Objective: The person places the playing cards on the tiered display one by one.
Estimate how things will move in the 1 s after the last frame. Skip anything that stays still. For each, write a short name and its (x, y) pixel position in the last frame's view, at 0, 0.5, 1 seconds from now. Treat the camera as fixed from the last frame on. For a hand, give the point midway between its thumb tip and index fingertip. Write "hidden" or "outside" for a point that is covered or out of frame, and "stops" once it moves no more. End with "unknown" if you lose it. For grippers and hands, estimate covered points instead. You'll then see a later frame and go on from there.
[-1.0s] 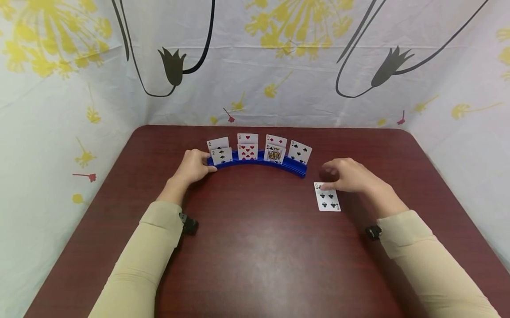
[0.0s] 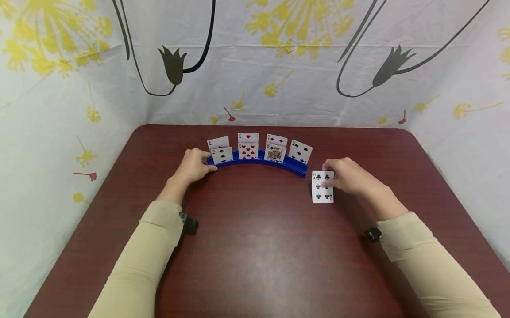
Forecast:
six of clubs playing card: (323, 187) (314, 167) (302, 160)
right hand: (329, 180) (321, 162) (311, 154)

